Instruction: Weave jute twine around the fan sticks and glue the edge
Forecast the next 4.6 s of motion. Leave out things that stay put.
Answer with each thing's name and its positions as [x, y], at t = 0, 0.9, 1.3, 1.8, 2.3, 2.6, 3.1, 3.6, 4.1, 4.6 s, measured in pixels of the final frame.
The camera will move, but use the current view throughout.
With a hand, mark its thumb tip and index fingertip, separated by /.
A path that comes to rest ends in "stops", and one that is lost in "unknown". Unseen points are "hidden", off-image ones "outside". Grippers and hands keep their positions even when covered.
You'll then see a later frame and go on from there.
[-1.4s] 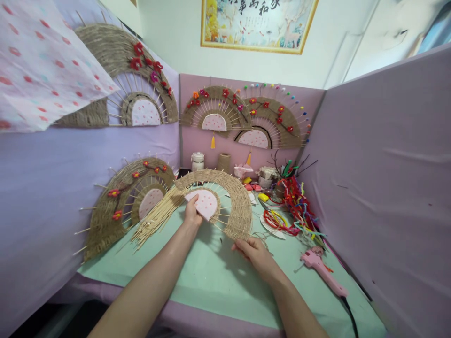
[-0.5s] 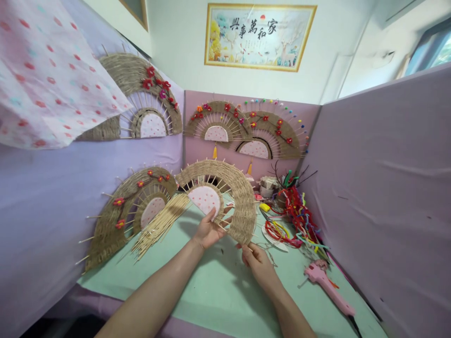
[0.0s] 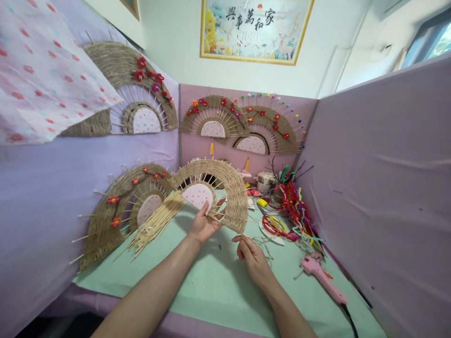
strand of jute twine: [252, 240] [252, 239] [251, 240] [244, 233] [254, 237] [250, 237] [250, 237] [251, 239] [252, 238] [255, 237]
left hand: [210, 201]/[224, 198] [216, 207]/[228, 206] [214, 205]/[226, 203] [210, 201]/[220, 196] [210, 201]/[222, 197] [210, 201]/[221, 197] [210, 201]/[222, 199] stops
right hand: [241, 241]/[232, 241] [255, 237]/[253, 240] [256, 242]/[256, 249] [249, 250]/[251, 255] [252, 216]/[252, 215] [247, 216]/[247, 216] [249, 219]/[247, 217] [250, 219]/[248, 216] [251, 220]/[249, 217] [260, 219]/[258, 219]

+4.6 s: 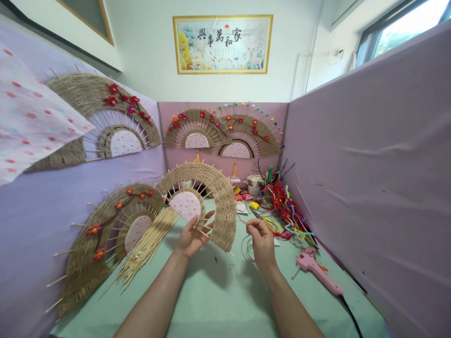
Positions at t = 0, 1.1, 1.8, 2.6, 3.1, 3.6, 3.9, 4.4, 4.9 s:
jute-woven fan with pink dotted center: [202, 195] [215, 202] [213, 204] [217, 205] [224, 211] [229, 212] stops
strand of jute twine: [246, 244] [251, 250] [250, 247] [253, 242] [260, 248] stops
left hand: [200, 215]/[212, 212] [209, 223]/[223, 223] [207, 222]/[221, 221] [208, 225]/[222, 226] [211, 231]/[225, 233] stops
right hand: [249, 225]/[247, 226] [254, 222]/[253, 217] [250, 223]/[250, 221] [258, 221]/[257, 217] [272, 217]/[263, 213] [266, 217]/[262, 216] [263, 217]/[262, 217] [264, 217]/[262, 218] [267, 217]/[263, 218]

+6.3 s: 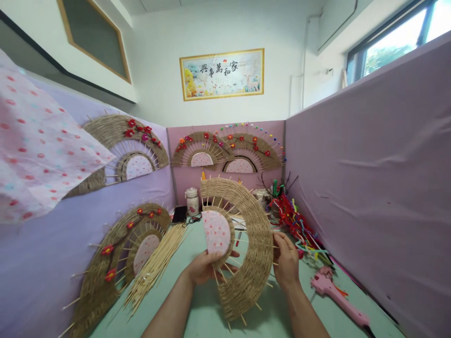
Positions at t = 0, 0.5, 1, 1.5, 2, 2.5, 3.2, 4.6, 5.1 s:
jute-woven fan with pink dotted center: [235, 239] [236, 239] [236, 240] [236, 240] [236, 240] [236, 239] [236, 237] [231, 229] [230, 229]

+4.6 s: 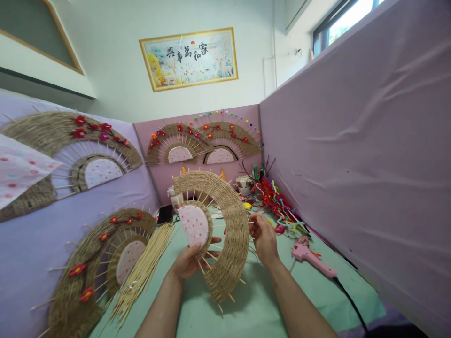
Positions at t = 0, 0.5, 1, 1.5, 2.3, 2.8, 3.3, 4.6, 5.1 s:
jute-woven fan with pink dotted center: [214, 222] [213, 221] [208, 218] [206, 217] [200, 214] [190, 211] [189, 212] [172, 214] [173, 214]
strand of jute twine: [251, 246] [251, 248] [247, 250] [247, 253] [242, 248] [240, 251] [233, 247] [219, 255] [222, 257]
left hand: [203, 243]/[217, 240] [203, 241]/[217, 238] [200, 235]/[213, 234] [199, 234]/[212, 231] [194, 231]/[205, 227] [192, 229]/[201, 224] [190, 229]/[199, 224] [182, 227]/[189, 223] [181, 228]/[191, 223]
right hand: [257, 217]/[251, 218] [255, 219]/[250, 218] [249, 220]/[244, 218] [245, 225]/[239, 218] [238, 227]/[235, 223] [233, 230]/[232, 232] [229, 237]/[227, 240] [219, 256]/[218, 261] [222, 255]/[219, 262]

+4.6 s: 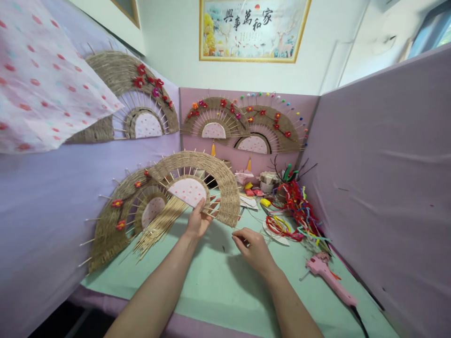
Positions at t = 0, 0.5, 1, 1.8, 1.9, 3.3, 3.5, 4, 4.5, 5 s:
jute-woven fan with pink dotted center: [199, 183] [201, 183] [203, 184] [209, 182] [212, 184] [225, 198] stops
strand of jute twine: [235, 235] [237, 237] [243, 241] [241, 232] [241, 232] [254, 233] [251, 268] [254, 243] [255, 236] [257, 232]
left hand: [205, 198]/[213, 196] [205, 198]/[215, 197] [208, 201]/[215, 200] [211, 198]/[218, 196] [212, 201]/[219, 200] [215, 206]/[224, 208] stops
right hand: [236, 236]/[233, 239] [237, 236]/[233, 241] [242, 230]/[238, 236] [241, 227]/[248, 235] [241, 228]/[244, 233] [255, 223]/[257, 230] [258, 222]/[257, 229] [258, 221]/[257, 225] [260, 218]/[260, 222] [258, 220]/[256, 224]

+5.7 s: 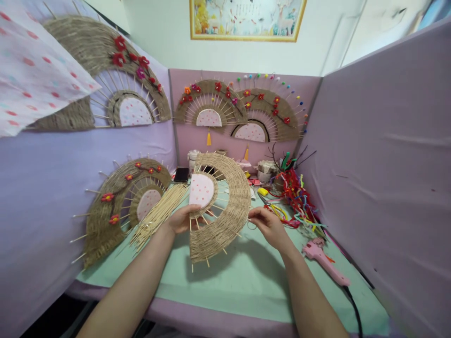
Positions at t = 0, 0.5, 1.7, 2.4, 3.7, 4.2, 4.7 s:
jute-woven fan with pink dotted center: [218, 201] [218, 205] [221, 209] [221, 210] [218, 221] [217, 230] [213, 229]
strand of jute twine: [251, 223] [253, 218] [261, 222] [262, 222] [264, 222] [266, 218] [268, 215]
left hand: [201, 208]/[210, 212] [201, 211]/[209, 214] [200, 213]/[210, 213] [200, 214]/[211, 210] [196, 211]/[210, 212] [195, 216]/[203, 223] [195, 213]/[198, 216]
right hand: [249, 218]/[248, 217] [255, 215]/[252, 215] [259, 211]/[257, 213] [262, 211]/[260, 213] [264, 209]/[263, 214] [265, 208]/[263, 212] [269, 208]/[268, 211]

